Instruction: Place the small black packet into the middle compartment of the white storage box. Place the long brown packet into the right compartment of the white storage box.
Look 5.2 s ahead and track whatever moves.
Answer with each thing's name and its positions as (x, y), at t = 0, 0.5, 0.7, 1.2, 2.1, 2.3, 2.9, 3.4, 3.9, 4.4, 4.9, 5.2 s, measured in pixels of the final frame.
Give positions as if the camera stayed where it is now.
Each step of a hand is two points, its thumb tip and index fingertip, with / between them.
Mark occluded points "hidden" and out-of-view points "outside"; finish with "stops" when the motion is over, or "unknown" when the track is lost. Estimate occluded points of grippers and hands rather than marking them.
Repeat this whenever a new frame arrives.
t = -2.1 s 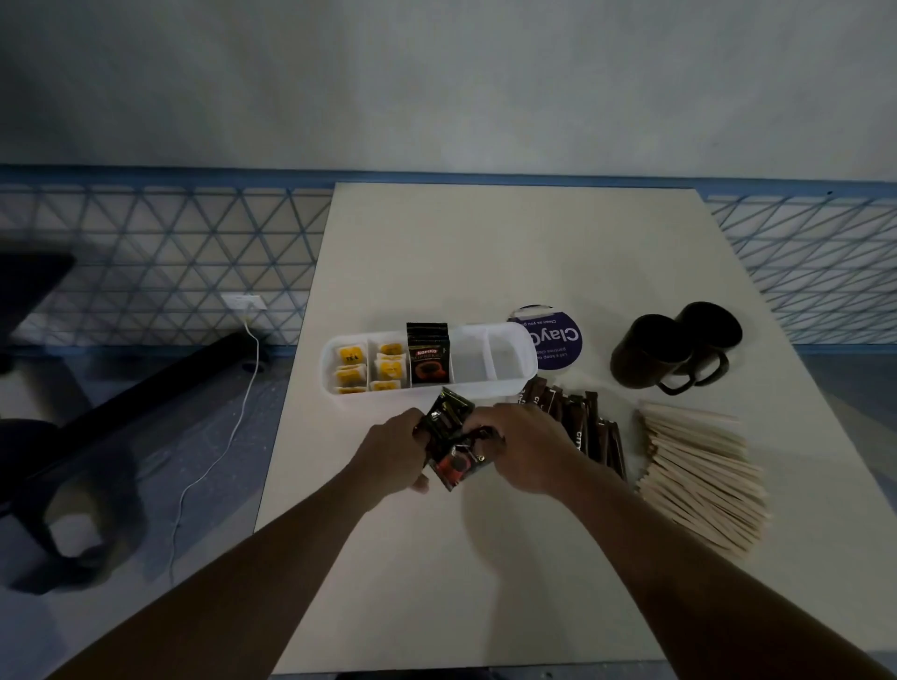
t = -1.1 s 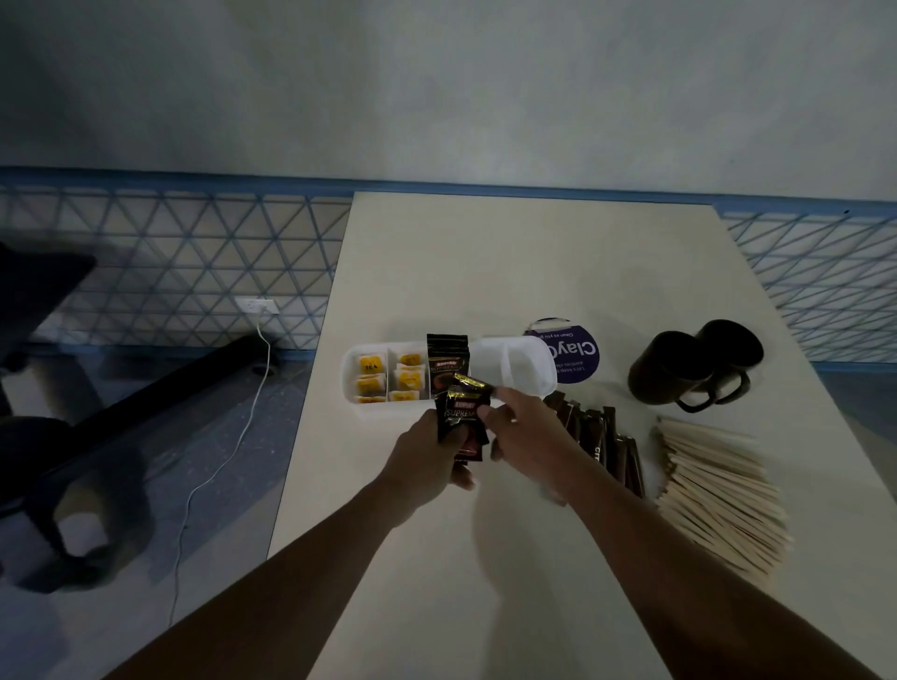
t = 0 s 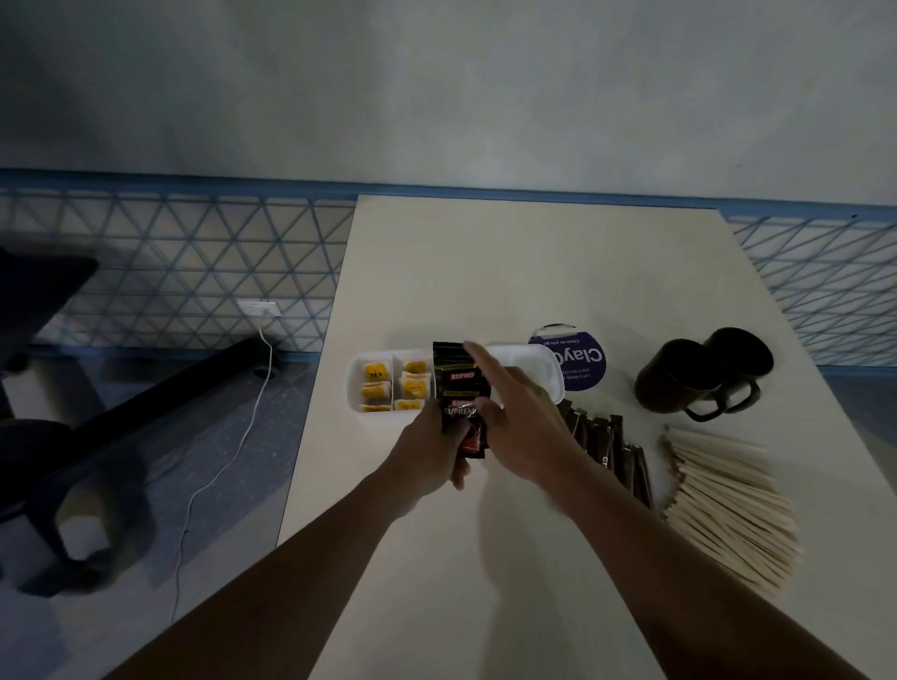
bunch of small black packets: (462, 411) (459, 387) (458, 379) (450, 370) (451, 379) (450, 379) (448, 379) (450, 379) (449, 382) stops
bunch of long brown packets: (572, 419) (572, 419) (572, 419) (572, 419) (572, 419) (572, 419) (572, 419) (572, 419) (572, 419) (572, 419) (557, 433) (562, 427)
bunch of long brown packets: (636, 472) (636, 472) (636, 472) (636, 472) (636, 472) (636, 472) (636, 472) (636, 472) (636, 472) (636, 472) (630, 512) (629, 481)
left hand: (465, 416)/(472, 405) (462, 390)/(463, 376) (447, 384)/(425, 368) (415, 423)/(398, 342) (411, 420)/(402, 344) (412, 419)/(401, 345) (414, 421)/(403, 348) (413, 420)/(403, 347) (413, 422)/(402, 348) (451, 389)/(434, 325) (543, 447)/(532, 447) (563, 443)/(546, 423)
right hand: (481, 396)/(469, 339) (466, 387)/(468, 382) (466, 373)/(470, 367) (462, 370)/(468, 370) (467, 379)/(454, 358) (474, 381)/(462, 367) (431, 358)/(439, 329) (453, 382)/(450, 350) (461, 389)/(458, 347) (493, 374)/(512, 335) (636, 457)/(636, 467) (633, 482)/(638, 481)

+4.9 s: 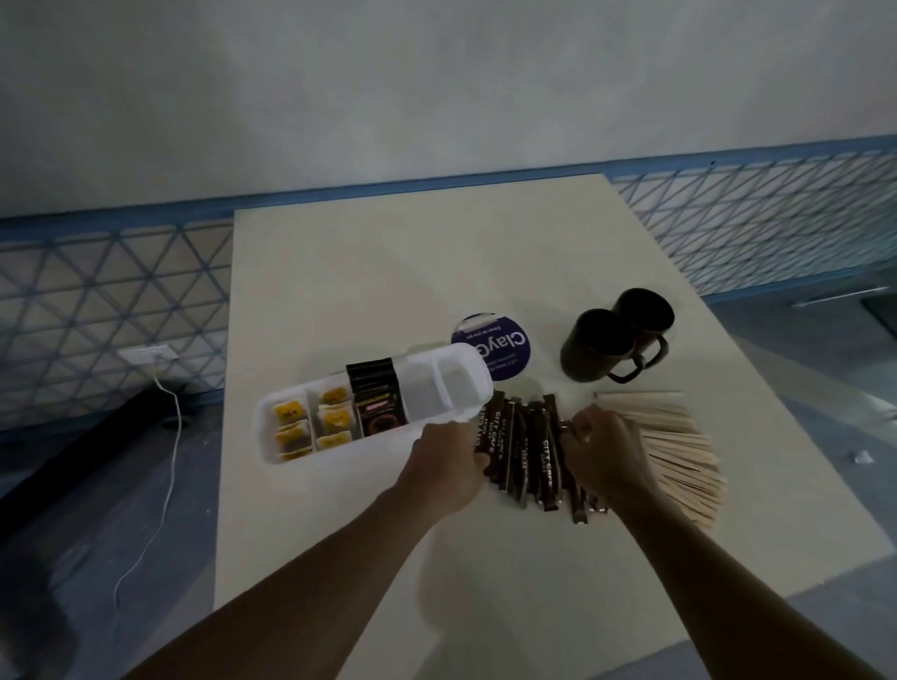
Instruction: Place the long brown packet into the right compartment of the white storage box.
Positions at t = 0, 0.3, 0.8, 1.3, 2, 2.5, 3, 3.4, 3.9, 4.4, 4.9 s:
bunch of long brown packets: (495, 432) (501, 422) (507, 431) (513, 438) (507, 434) (466, 357) (400, 361) (407, 362) (409, 370) stops
bunch of long brown packets: (577, 484) (581, 450) (577, 446) (571, 444) (585, 434) (506, 356) (422, 351) (422, 363) (428, 370) stops
bunch of long brown packets: hidden hidden hidden hidden (572, 460) (572, 460) (572, 460) (572, 460) (572, 460) (572, 460) (570, 439)
left hand: (483, 451)/(473, 452) (503, 439)/(483, 422) (494, 447)/(484, 436) (501, 456)/(491, 436) (512, 450)/(509, 459) (481, 369)/(475, 374) (418, 355)/(407, 378) (409, 368)/(404, 362) (411, 362)/(388, 326) (508, 418)/(497, 412) (520, 430)/(504, 430)
right hand: (573, 435)/(575, 445) (575, 459)/(579, 456) (570, 452)/(576, 448) (562, 453)/(562, 454) (572, 415)/(573, 423) (503, 322)/(497, 339) (419, 340)/(411, 344) (424, 365)/(419, 355) (442, 357)/(433, 329) (525, 363)/(517, 358) (576, 421)/(577, 426)

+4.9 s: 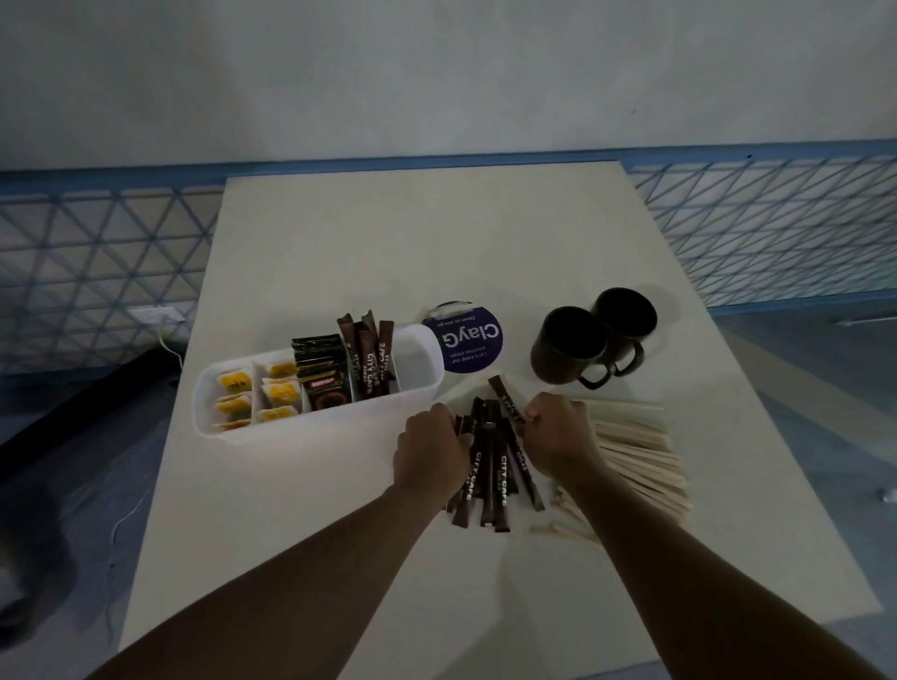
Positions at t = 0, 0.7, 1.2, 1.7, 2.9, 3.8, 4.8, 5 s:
bunch of long brown packets: (467, 470) (466, 466) (464, 445) (465, 433) (363, 308) (359, 345) (363, 352) (361, 354)
bunch of long brown packets: (519, 443) (520, 447) (509, 441) (503, 428) (410, 308) (379, 343) (383, 355) (383, 355)
left hand: (469, 427)/(453, 426) (483, 465)/(450, 428) (461, 448)/(448, 431) (467, 445)/(456, 431) (366, 318)/(365, 326) (354, 363)/(347, 339) (359, 323)/(350, 298) (393, 326)/(387, 311)
right hand: (533, 424)/(532, 430) (505, 457)/(529, 448) (509, 450)/(521, 432) (500, 442)/(512, 435) (392, 299)/(401, 309) (371, 352)/(377, 337) (409, 339)/(404, 327) (443, 340)/(439, 332)

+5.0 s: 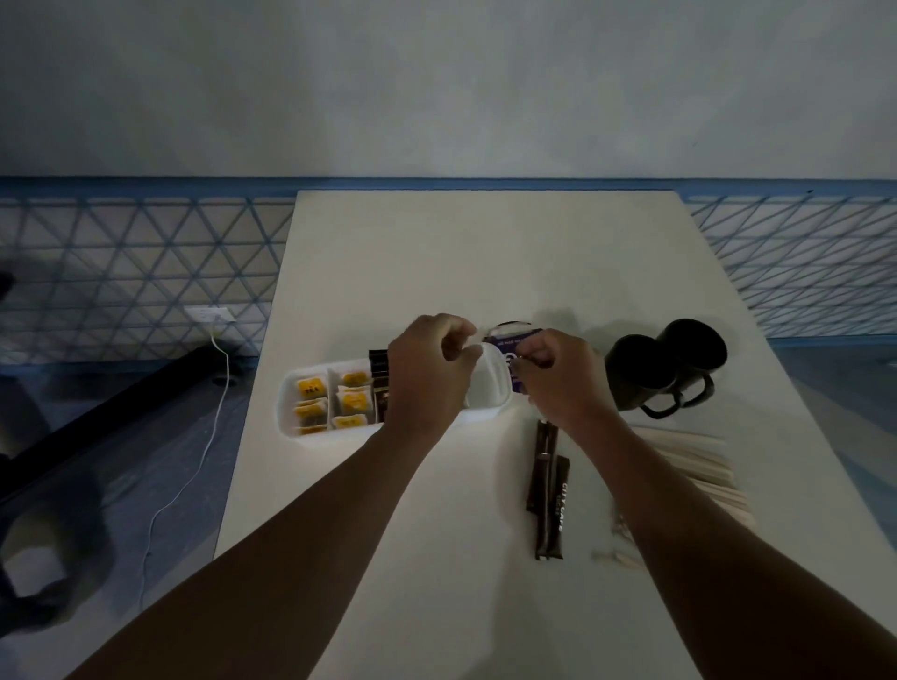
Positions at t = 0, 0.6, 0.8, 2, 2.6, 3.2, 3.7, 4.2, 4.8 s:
bunch of long brown packets: (541, 485) (545, 483) (543, 477) (534, 438) (519, 459) (449, 347) (434, 360) (427, 362) (436, 368)
bunch of long brown packets: (558, 505) (560, 506) (564, 508) (569, 469) (556, 464) (491, 345) (456, 360) (448, 365) (452, 368)
left hand: (477, 345)/(472, 330) (552, 487)/(528, 473) (561, 497)/(528, 474) (534, 453)/(525, 441) (531, 462)/(522, 464) (458, 350)/(450, 361) (445, 377)/(433, 368) (434, 361)/(425, 335) (431, 362)/(441, 334)
right hand: (518, 361)/(515, 353) (578, 469)/(584, 481) (569, 479)/(579, 483) (560, 455)/(573, 442) (548, 446)/(550, 452) (488, 327)/(490, 340) (460, 371)/(454, 364) (459, 358)/(451, 351) (461, 364)/(459, 376)

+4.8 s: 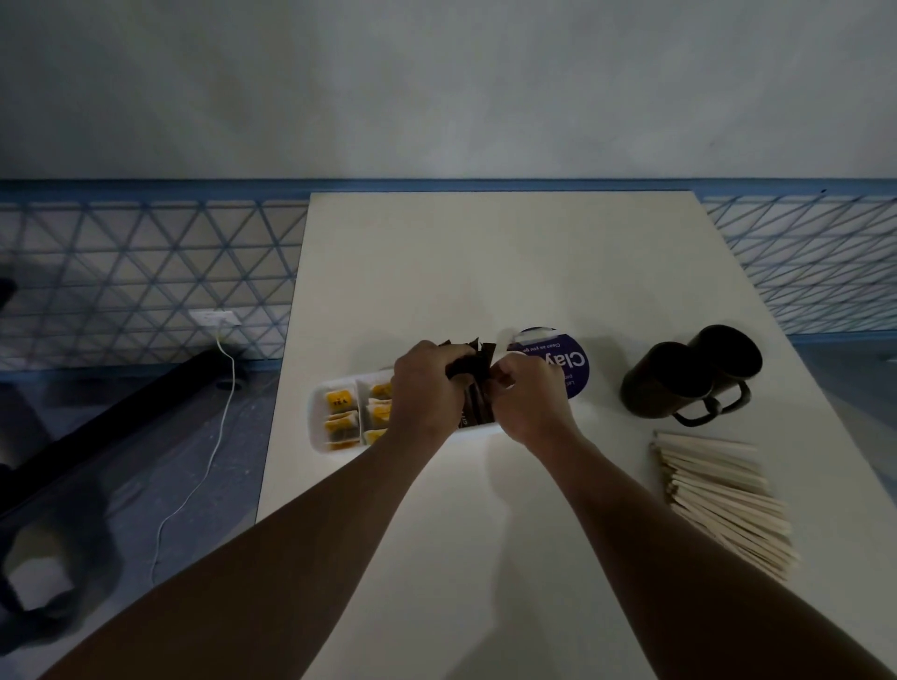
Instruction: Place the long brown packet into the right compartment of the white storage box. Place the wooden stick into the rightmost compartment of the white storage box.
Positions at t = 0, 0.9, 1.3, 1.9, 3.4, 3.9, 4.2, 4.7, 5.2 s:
bunch of wooden stir sticks: (715, 474) (715, 474) (715, 474) (715, 474) (708, 503) (704, 496) (699, 484) (627, 456) (559, 349)
bunch of wooden stir sticks: (706, 447) (706, 447) (706, 447) (706, 447) (710, 465) (712, 459) (715, 459) (679, 413) (620, 346)
left hand: (466, 373)/(476, 344) (545, 429)/(542, 417) (639, 507)/(634, 483) (746, 554)/(746, 517) (731, 524)/(732, 527) (712, 519)/(711, 503) (695, 508)/(700, 497) (621, 481)/(624, 459) (577, 390)/(591, 388)
right hand: (496, 375)/(493, 387) (577, 441)/(572, 438) (705, 496)/(697, 492) (756, 498)/(743, 473) (748, 505)/(727, 492) (760, 500)/(735, 484) (773, 500)/(749, 487) (713, 440)/(695, 426) (626, 377)/(613, 369)

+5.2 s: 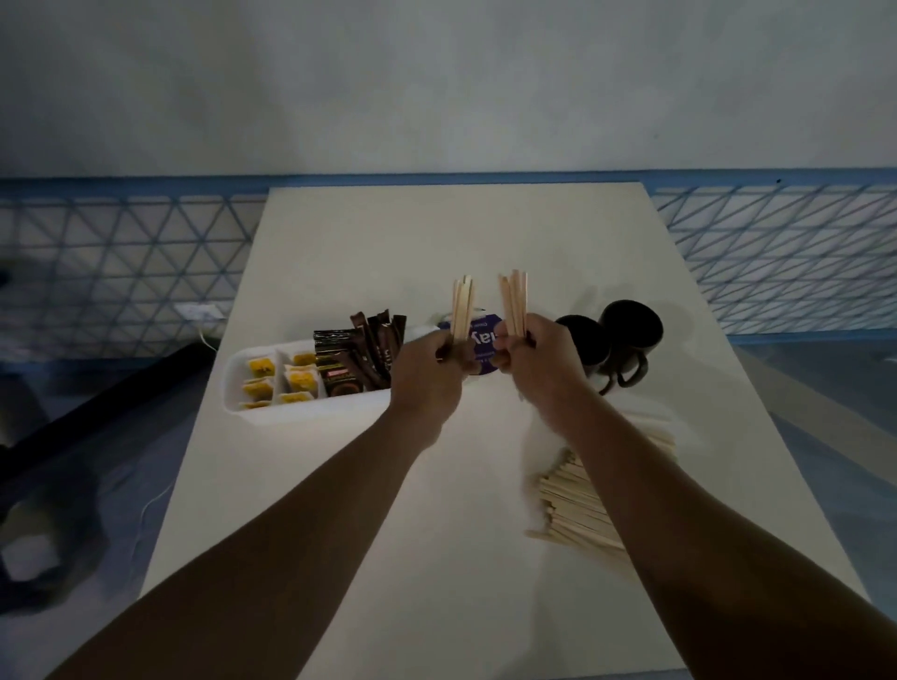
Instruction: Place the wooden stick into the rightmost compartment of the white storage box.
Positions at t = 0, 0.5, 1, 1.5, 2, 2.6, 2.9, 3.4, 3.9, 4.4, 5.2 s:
bunch of wooden stir sticks: (461, 320) (410, 297) (421, 343) (420, 334) (416, 340) stops
bunch of wooden stir sticks: (514, 315) (464, 293) (439, 317) (433, 338) stops
bunch of wooden stir sticks: (645, 429) (645, 429) (645, 429) (645, 429) (645, 429) (645, 429) (630, 425) (632, 430) (625, 434) (633, 431) (640, 412)
left hand: (462, 353)/(475, 351) (422, 306)/(423, 298) (423, 334)/(419, 328) (419, 317)/(411, 297) (532, 375)/(530, 365) (618, 465)/(625, 432) (626, 484)/(637, 446) (626, 480)/(638, 453) (610, 462)/(624, 459) (637, 468)/(649, 469) (585, 451)/(600, 432)
right hand: (513, 342)/(496, 334) (449, 310)/(440, 300) (436, 338)/(420, 333) (464, 334)/(447, 322) (550, 384)/(537, 378) (646, 437)/(636, 399) (635, 439)/(624, 412) (631, 443)/(621, 439) (636, 443)/(624, 439) (641, 440)/(628, 434) (661, 436)/(638, 427)

